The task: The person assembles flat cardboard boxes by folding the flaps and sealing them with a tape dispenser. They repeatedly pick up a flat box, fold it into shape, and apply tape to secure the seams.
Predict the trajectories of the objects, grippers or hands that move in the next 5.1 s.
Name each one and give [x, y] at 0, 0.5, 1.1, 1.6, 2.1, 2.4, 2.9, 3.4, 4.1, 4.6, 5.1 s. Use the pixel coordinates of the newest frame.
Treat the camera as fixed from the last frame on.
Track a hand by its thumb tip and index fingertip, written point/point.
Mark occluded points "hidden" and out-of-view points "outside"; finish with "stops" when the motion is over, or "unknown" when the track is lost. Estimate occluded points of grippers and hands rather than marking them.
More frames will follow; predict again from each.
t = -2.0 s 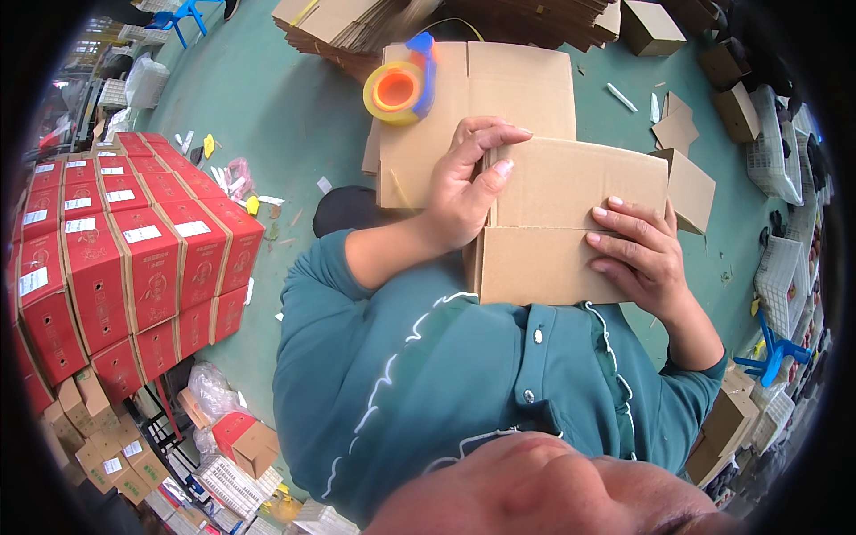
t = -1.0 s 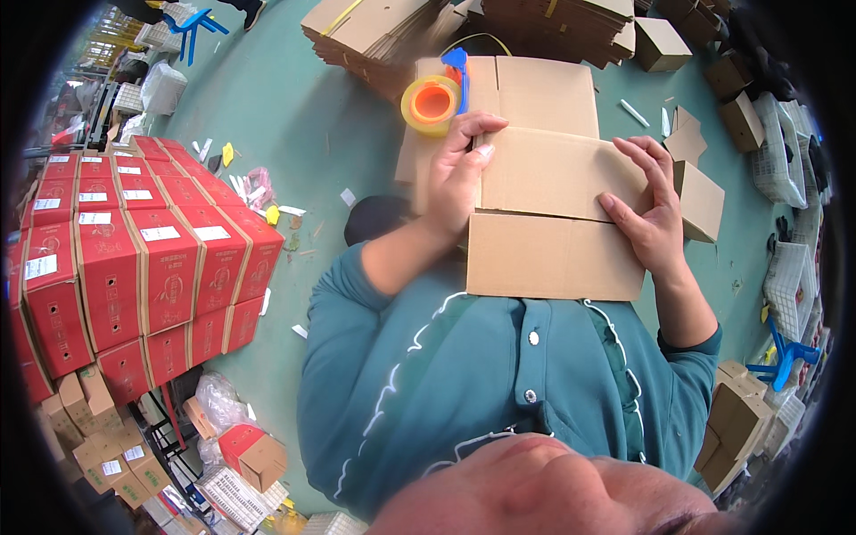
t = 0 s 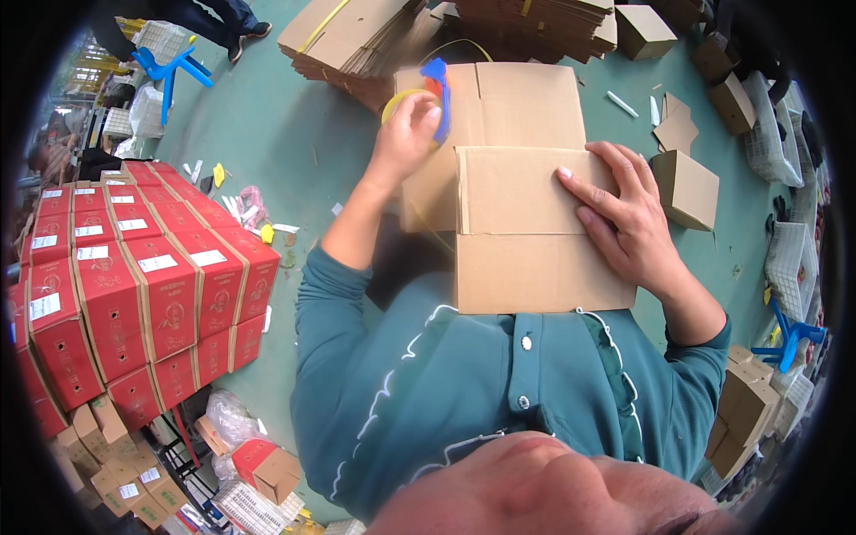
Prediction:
blue and orange tape dispenser: [423, 104] [396, 61] [495, 204] [488, 197] [506, 208] [530, 210] [532, 218] [577, 228] [584, 223] [590, 216] [529, 232]
brown cardboard box: [542, 231] [545, 222] [565, 255] [570, 262] [580, 257] [580, 257] [580, 257] [545, 223] [526, 269] [522, 269] [485, 265]
left hand: [442, 119]/[436, 95] [325, 71]/[342, 31] [446, 206]/[475, 156] [452, 220]/[477, 153] [507, 230]/[521, 164] [548, 223]/[562, 164] [551, 235]/[565, 179] [584, 242]/[596, 196] [591, 213]/[607, 184] [592, 190]/[611, 177] [570, 223]/[601, 174]
right hand: [591, 209]/[562, 179] [592, 199]/[568, 166] [647, 217]/[612, 205] [617, 233]/[619, 233] [654, 207]/[649, 221] [653, 210]/[647, 221] [618, 186]/[599, 193] [588, 152]/[568, 151] [444, 185]/[412, 176] [568, 220]/[489, 177] [517, 195]/[468, 185]

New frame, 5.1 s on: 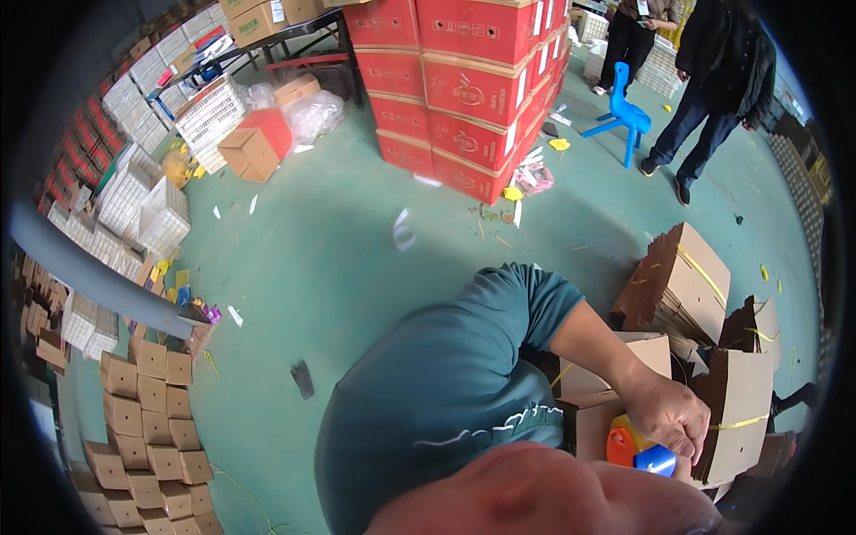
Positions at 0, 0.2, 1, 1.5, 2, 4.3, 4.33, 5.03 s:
blue and orange tape dispenser: [639, 448] [642, 432] [642, 439] [646, 435] [639, 471] [572, 340] [568, 333] [651, 356]
brown cardboard box: [591, 425] [592, 420] [603, 426] [596, 422] [640, 465] [674, 347] [675, 349] [708, 307]
left hand: [686, 458]/[686, 468] [634, 228]/[648, 188] [332, 37]/[331, 29] [693, 449]/[697, 427] [651, 472]/[657, 479] [596, 357]/[599, 362] [597, 354]/[600, 358] [632, 381]/[653, 376]
right hand: [625, 436]/[629, 404] [625, 418]/[625, 405] [624, 415]/[629, 389] [626, 420]/[636, 385] [639, 425]/[645, 374] [592, 404]/[606, 409] [590, 405]/[606, 411] [606, 437]/[646, 389]

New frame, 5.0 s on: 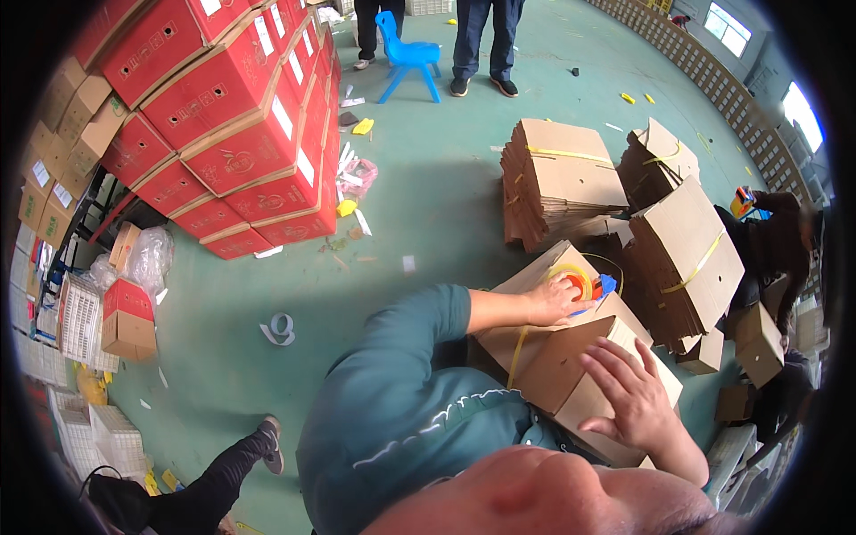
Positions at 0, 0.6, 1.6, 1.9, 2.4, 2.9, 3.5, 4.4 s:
blue and orange tape dispenser: [580, 285] [584, 298] [584, 298] [584, 298] [584, 298] [569, 285] [580, 280] [610, 319]
brown cardboard box: [588, 385] [609, 404] [619, 420] [658, 466] [703, 461] stops
brown cardboard box: [535, 334] [535, 334] [535, 334] [535, 334] [535, 334] [578, 363] [666, 394] [651, 454]
left hand: [575, 320]/[594, 302] [583, 416]/[605, 411] [560, 380]/[563, 375] [629, 466]/[635, 462] [575, 511]/outside [551, 319]/[571, 294] [560, 306]/[584, 284] [675, 393]/[671, 380]
right hand: [568, 430]/[585, 360] [609, 461]/[640, 416] [595, 459]/[590, 442] [628, 518]/[636, 502] [653, 399]/[658, 393] [622, 347]/[634, 339] [679, 464]/[674, 448] [648, 467]/[671, 435]

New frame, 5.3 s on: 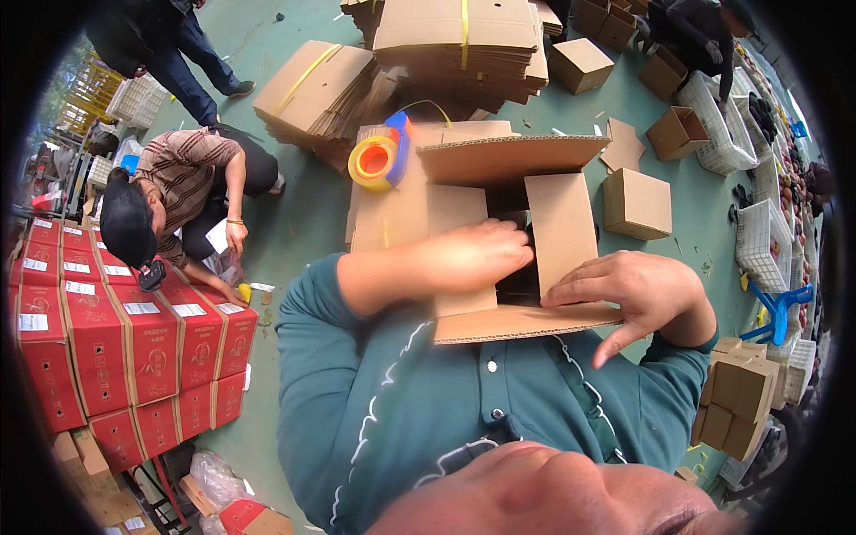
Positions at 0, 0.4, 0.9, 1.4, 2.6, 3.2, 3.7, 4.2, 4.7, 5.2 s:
blue and orange tape dispenser: [381, 155] [381, 155] [381, 155] [381, 155] [383, 151] [492, 219] [474, 209] [473, 207] [497, 215] [510, 215]
brown cardboard box: [515, 238] [516, 224] [519, 235] [500, 236] [500, 239] [490, 290] [524, 261] [511, 261] [517, 267] [517, 267]
left hand: [511, 267]/[511, 260] [465, 153]/[472, 115] [480, 243]/[496, 229] [449, 243]/[440, 165] [394, 180]/[382, 147] [443, 197]/[452, 177] [435, 197]/[444, 174] [439, 200]/[445, 173] [480, 218]/[469, 174] [504, 209]/[499, 168]
right hand: [590, 338]/[557, 290] [554, 261]/[550, 224] [555, 245]/[546, 199] [523, 211]/[508, 160] [517, 230]/[502, 175] [525, 214]/[508, 177] [592, 197]/[569, 207] [565, 192]/[555, 189] [590, 202]/[584, 188] [617, 206]/[617, 195]

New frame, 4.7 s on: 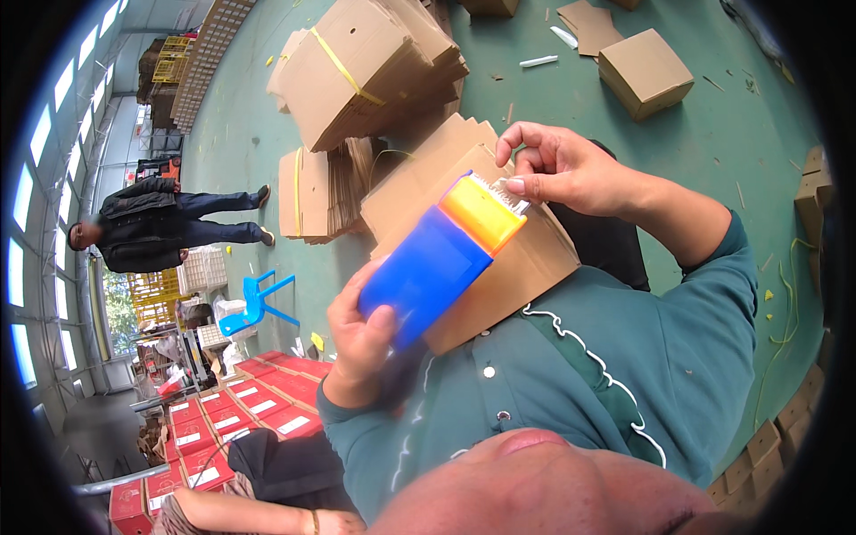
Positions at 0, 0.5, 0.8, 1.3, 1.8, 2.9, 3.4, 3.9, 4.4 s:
blue and orange tape dispenser: [441, 261] [455, 247] [463, 246] [463, 246] [459, 266] [336, 331] [398, 322] [400, 310] [374, 239]
brown cardboard box: [515, 274] [515, 274] [515, 274] [515, 274] [515, 274] [468, 255] [456, 269] [439, 280] [428, 287]
left hand: [385, 313]/[380, 260] [398, 293]/[394, 241] [409, 290]/[403, 238] [408, 293]/[403, 241] [443, 291]/[442, 236] [326, 364]/[330, 314] [384, 339]/[399, 307] [393, 312]/[403, 282] [397, 235]/[377, 219]
right hand: [511, 186]/[503, 170] [570, 143]/[570, 122] [540, 176]/[538, 160] [514, 135]/[496, 106] [390, 199]/[380, 187] [405, 258]/[390, 246] [441, 273]/[396, 245] [451, 300]/[417, 282] [452, 349]/[450, 285]

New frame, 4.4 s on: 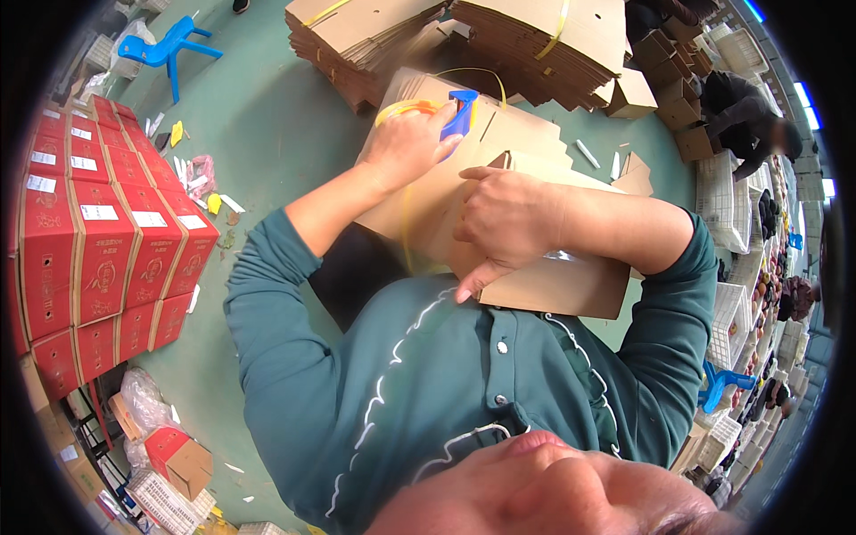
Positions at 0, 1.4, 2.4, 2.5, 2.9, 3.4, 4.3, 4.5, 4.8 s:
blue and orange tape dispenser: [435, 118] [490, 153] [490, 153] [490, 153] [490, 153] [444, 130] [459, 134] stops
brown cardboard box: [548, 247] [601, 266] [600, 234] [640, 249] [735, 204] [733, 281] stops
left hand: [458, 140]/[453, 108] [469, 237]/[490, 162] [468, 193]/[475, 164] [493, 185]/[498, 158] [539, 202]/[550, 157] [454, 166]/[461, 125] [497, 213]/[517, 205] [534, 234]/[547, 237] [566, 274]/[573, 280]
right hand: [468, 303]/[492, 240] [609, 280]/[576, 236] [572, 245]/[541, 234] [591, 258]/[566, 240] [693, 248]/[688, 230] [556, 151]/[560, 143] [510, 224]/[493, 208] [528, 256]/[525, 221] [547, 296]/[560, 261]

